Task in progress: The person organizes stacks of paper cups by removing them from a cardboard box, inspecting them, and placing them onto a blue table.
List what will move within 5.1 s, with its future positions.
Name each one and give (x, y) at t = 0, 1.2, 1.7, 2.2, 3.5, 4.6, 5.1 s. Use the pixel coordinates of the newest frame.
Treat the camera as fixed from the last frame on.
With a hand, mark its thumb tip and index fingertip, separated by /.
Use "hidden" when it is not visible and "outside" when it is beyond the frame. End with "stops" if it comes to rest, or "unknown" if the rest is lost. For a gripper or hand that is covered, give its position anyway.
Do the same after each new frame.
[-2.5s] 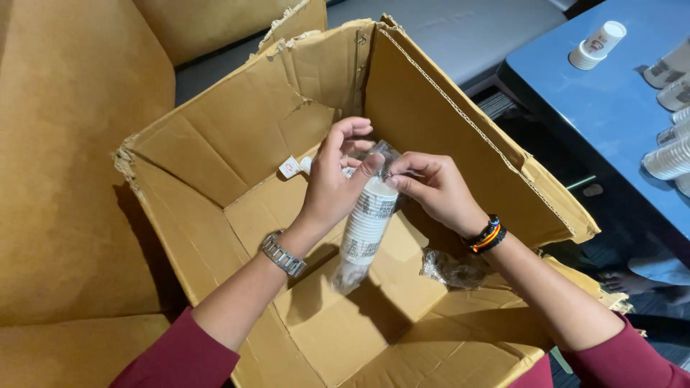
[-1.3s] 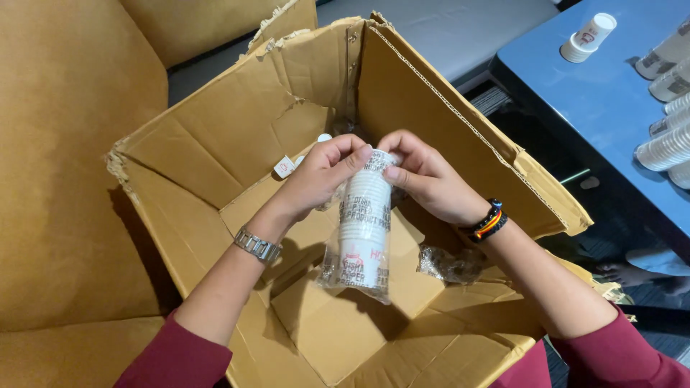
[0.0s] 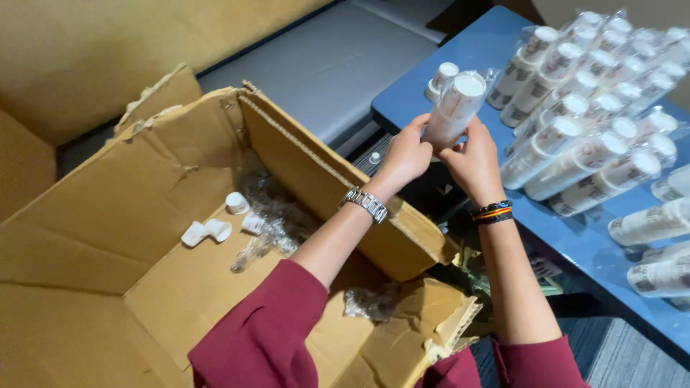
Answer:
tall stack of paper cups in plastic sleeve: (453, 111) (512, 118) (513, 135) (513, 135) (513, 135) hidden hidden
short unwrapped stack of paper cups: (442, 81) (442, 81) (451, 97) (338, 132) (235, 254) (122, 248) (170, 254)
left hand: (425, 145)/(433, 112) (485, 136)/(479, 118) (359, 139)/(366, 127) (302, 186)/(291, 158) (236, 264)/(236, 229) (124, 238)/(143, 241) (167, 246)/(156, 248)
right hand: (437, 150)/(450, 118) (465, 169)/(502, 140) (434, 112)/(469, 65) (340, 161)/(336, 100) (243, 278)/(239, 226) (228, 245)/(215, 230) (203, 243)/(192, 221)

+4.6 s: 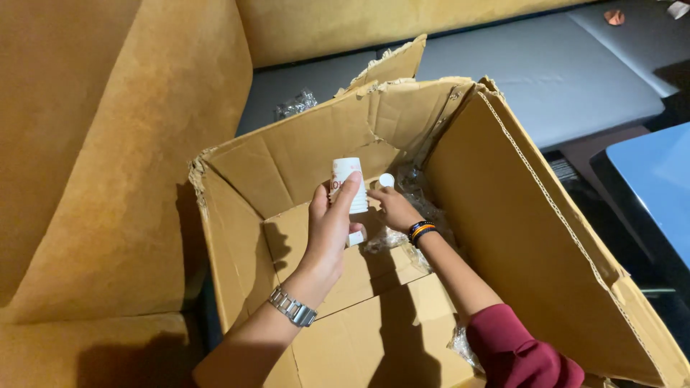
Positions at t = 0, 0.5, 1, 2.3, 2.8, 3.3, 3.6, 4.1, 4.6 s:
short unwrapped stack of paper cups: (348, 185) (368, 205) (364, 212) (389, 205) (392, 218) (378, 202) (372, 200) (357, 178) (373, 184)
white paper cup with red print: (386, 182) hidden hidden hidden hidden hidden (401, 181) hidden hidden
left hand: (354, 177)/(353, 184) (374, 199)/(345, 192) (383, 197)/(361, 182) (397, 231)/(390, 169) (404, 239)/(403, 171) (370, 189)/(368, 172) (382, 200)/(369, 170) (360, 165)/(357, 160) (382, 178)/(367, 166)
right hand: (373, 211)/(366, 191) (364, 201)/(363, 177) (384, 217)/(348, 184) (447, 150)/(404, 172) (386, 201)/(369, 206) (390, 207)/(389, 201) (407, 184)/(402, 170) (358, 163)/(346, 161) (378, 181)/(375, 179)

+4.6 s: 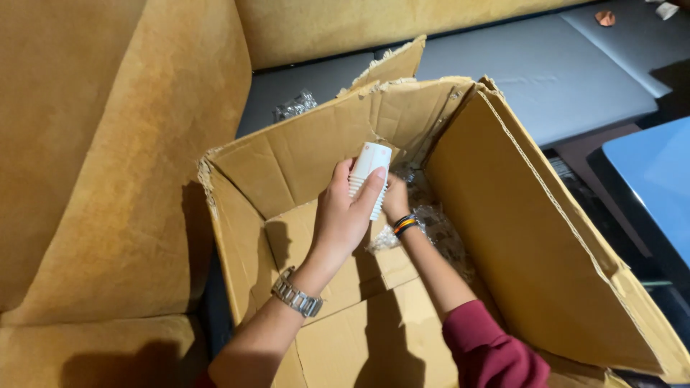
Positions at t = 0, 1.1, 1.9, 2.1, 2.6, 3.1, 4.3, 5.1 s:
short unwrapped stack of paper cups: (370, 179) (394, 199) (537, 273) outside outside outside outside outside
left hand: (378, 171)/(364, 161) (401, 211)/(393, 170) (542, 244)/(536, 238) outside outside outside outside outside
right hand: (374, 180)/(372, 177) (413, 211)/(406, 196) (600, 323)/(612, 268) outside outside unknown

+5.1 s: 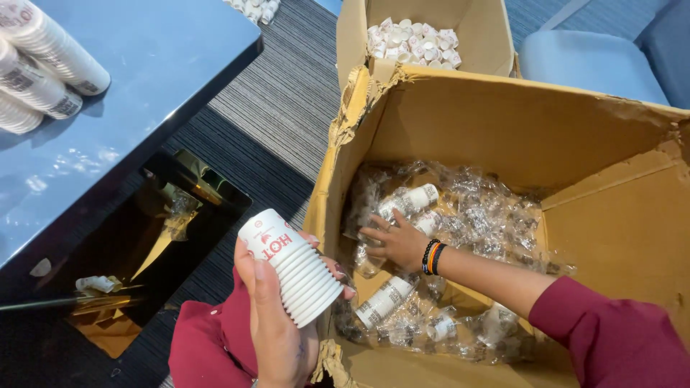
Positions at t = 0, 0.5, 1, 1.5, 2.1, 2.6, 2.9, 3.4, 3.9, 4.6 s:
short unwrapped stack of paper cups: (291, 267) (291, 262) (298, 270) (290, 274) (321, 288) (311, 283) (307, 274) (390, 288) (400, 273) (390, 271)
white paper cup with red print: (442, 327) (442, 327) (442, 327) (442, 327) (442, 327) (442, 327) (442, 327) (416, 313) (432, 225) hidden
small plastic-wrapped pack of cups: (384, 302) (384, 302) (384, 302) (384, 302) (399, 234) (422, 228) stops
crumpled clear plastic wrappers: (464, 232) (469, 220) (474, 225) (475, 236) (488, 232) (482, 230) (475, 208) (498, 201) stops
left hand: (255, 263)/(261, 221) (255, 255)/(266, 217) (262, 262)/(269, 223) (256, 268)/(266, 227) (303, 291)/(272, 228) (295, 288)/(264, 224) (293, 277)/(259, 215) (408, 313)/(398, 251) (407, 292)/(389, 236) (406, 300)/(403, 245)
right hand: (393, 271)/(363, 253) (415, 245)/(418, 241) (415, 275)/(421, 260) (424, 203)/(426, 194) (405, 240)/(386, 230) (417, 284)/(406, 278) (433, 225)/(415, 208) (421, 330)/(411, 295) (433, 262)/(408, 207) (413, 251)/(398, 219)

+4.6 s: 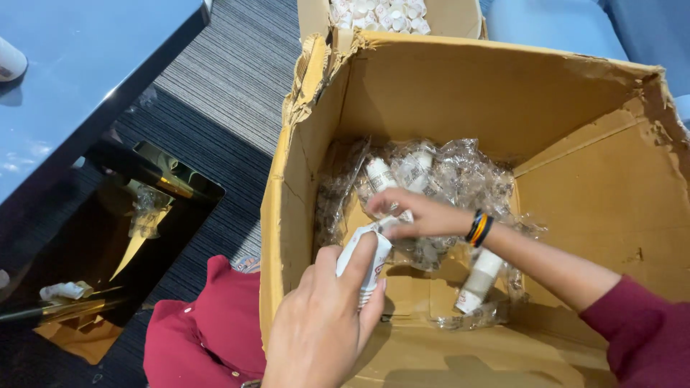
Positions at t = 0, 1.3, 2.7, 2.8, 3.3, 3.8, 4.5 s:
short unwrapped stack of paper cups: (362, 262) (351, 268) outside outside outside outside outside
crumpled clear plastic wrappers: (458, 185) (427, 188) hidden hidden hidden hidden hidden
left hand: (381, 288)/(371, 234) (372, 284)/(332, 225) outside/(34, 367) outside outside outside outside
right hand: (387, 239)/(368, 210) (416, 171)/(403, 145) outside outside outside outside outside

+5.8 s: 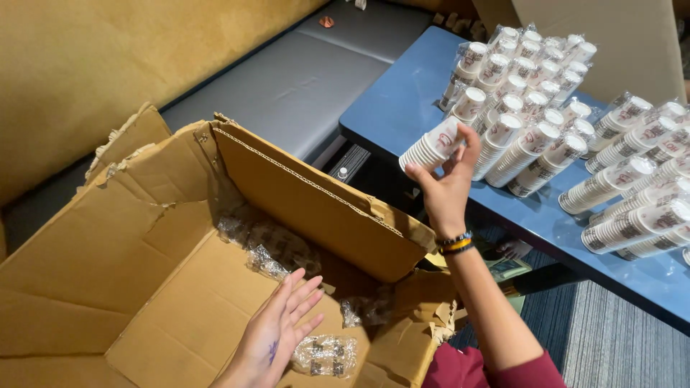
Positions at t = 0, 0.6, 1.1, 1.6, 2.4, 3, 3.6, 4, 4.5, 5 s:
short unwrapped stack of paper cups: (431, 148) (417, 131) stops
empty clear printed plastic sleeve: (323, 356) (323, 356) (323, 356) (325, 353) (286, 280) (338, 315) (337, 311) (336, 300) (318, 267) (316, 299)
left hand: (285, 282)/(303, 274) (269, 276)/(290, 267) (265, 268)/(280, 261) (295, 348)/(294, 316) (222, 255)/(230, 259) (302, 295)/(295, 278) (292, 270)/(304, 268) (311, 296)/(314, 292) (304, 283)/(313, 270) (302, 278)/(308, 264)
right hand: (409, 170)/(457, 126) (414, 153)/(427, 115) (393, 156)/(406, 112) (328, 294)/(310, 265) (336, 284)/(339, 285) (329, 264)/(323, 266) (338, 248)/(334, 257) (359, 227)/(348, 228) (334, 279)/(324, 275) (337, 272)/(322, 260)

